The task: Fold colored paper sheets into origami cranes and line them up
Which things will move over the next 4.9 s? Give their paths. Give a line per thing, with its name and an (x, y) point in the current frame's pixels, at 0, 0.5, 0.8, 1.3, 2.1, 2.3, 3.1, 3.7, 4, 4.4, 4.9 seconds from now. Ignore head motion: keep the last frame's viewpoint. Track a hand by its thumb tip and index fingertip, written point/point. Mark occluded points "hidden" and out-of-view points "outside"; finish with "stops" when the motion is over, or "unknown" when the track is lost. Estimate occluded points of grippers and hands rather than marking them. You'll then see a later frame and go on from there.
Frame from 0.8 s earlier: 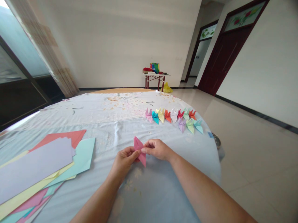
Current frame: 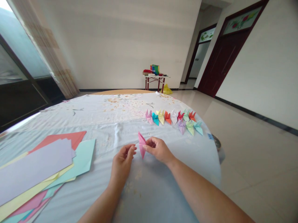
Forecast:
pink origami crane: (142, 145) (140, 148) (142, 150) (142, 150) (143, 152) (143, 152) stops
left hand: (136, 148)/(136, 146) (140, 149)/(141, 147) (142, 151)/(143, 150) (142, 150)/(143, 149) (144, 152)/(143, 149) (145, 152)/(144, 150) (142, 152)/(143, 151) (143, 151)/(142, 150) (141, 150)/(144, 152) (142, 150)/(144, 152) (142, 151)/(142, 154)
right hand: (144, 147)/(145, 147) (146, 147)/(142, 144) (144, 147)/(143, 141) (144, 148)/(143, 142) (143, 151)/(145, 147) (144, 151)/(144, 147) (147, 153)/(143, 153) (144, 149)/(145, 150) stops

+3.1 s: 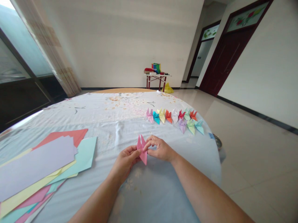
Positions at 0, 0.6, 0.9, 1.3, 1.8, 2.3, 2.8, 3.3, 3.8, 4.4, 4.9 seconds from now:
pink origami crane: (142, 151) (142, 148) (143, 147) (143, 148) (142, 149) (142, 155) (141, 161) stops
left hand: (143, 150)/(144, 149) (143, 150)/(143, 148) (142, 148)/(145, 150) (143, 148)/(145, 150) (142, 149)/(142, 152) (144, 151)/(146, 153) (145, 152)/(147, 154) (145, 153)/(146, 155) (145, 155)/(149, 157) (147, 155)/(147, 160) (146, 152)/(147, 157)
right hand: (147, 152)/(143, 152) (145, 147)/(145, 148) (145, 146)/(145, 148) (145, 147)/(146, 148) (144, 148)/(146, 149) (147, 142)/(146, 144) (146, 145)/(145, 147) (145, 148)/(143, 148) (146, 150)/(144, 151) (147, 149)/(148, 147) (147, 146)/(146, 146)

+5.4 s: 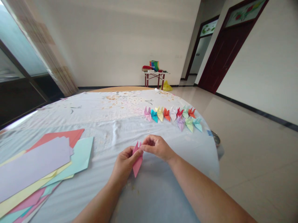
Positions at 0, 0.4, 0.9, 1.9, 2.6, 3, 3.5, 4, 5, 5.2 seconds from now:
pink origami crane: (137, 160) (138, 160) (138, 161) (139, 162) (138, 160) (138, 161) (139, 164) (140, 164) (139, 152) (138, 154)
left hand: (142, 150)/(141, 155) (143, 151)/(141, 155) (143, 151)/(142, 149) (145, 151)/(145, 150) (143, 150)/(144, 150) (144, 151)/(145, 151) (145, 152)/(145, 155) (145, 151)/(144, 157) (143, 150)/(144, 147) (140, 148)/(143, 148)
right hand: (142, 148)/(144, 146) (141, 148)/(144, 147) (141, 148)/(142, 148) (143, 144)/(144, 147) (142, 145)/(142, 146) (142, 147)/(144, 147) (142, 148)/(142, 148) (147, 136)/(147, 140) (143, 141)/(144, 146) (145, 139)/(144, 147)

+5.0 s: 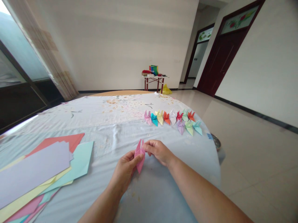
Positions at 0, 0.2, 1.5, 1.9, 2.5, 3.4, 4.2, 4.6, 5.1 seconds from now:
pink origami crane: (140, 156) (139, 158) (139, 164) stops
left hand: (144, 154)/(145, 152) (141, 152)/(144, 152) (142, 156)/(143, 158) (143, 155)/(144, 158) (145, 155)/(145, 159) (143, 155)/(145, 154) stops
right hand: (143, 145)/(144, 150) (145, 143)/(145, 151) (144, 150)/(141, 151) (145, 152)/(142, 146) (147, 152)/(144, 148) (145, 153)/(145, 152) stops

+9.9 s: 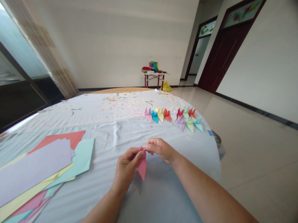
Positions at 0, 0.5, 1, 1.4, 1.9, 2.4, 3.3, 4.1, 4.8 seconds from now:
right hand: (144, 147)/(148, 152) (147, 148)/(147, 145) (145, 149)/(144, 148) (145, 149)/(144, 147) (146, 148)/(144, 148) stops

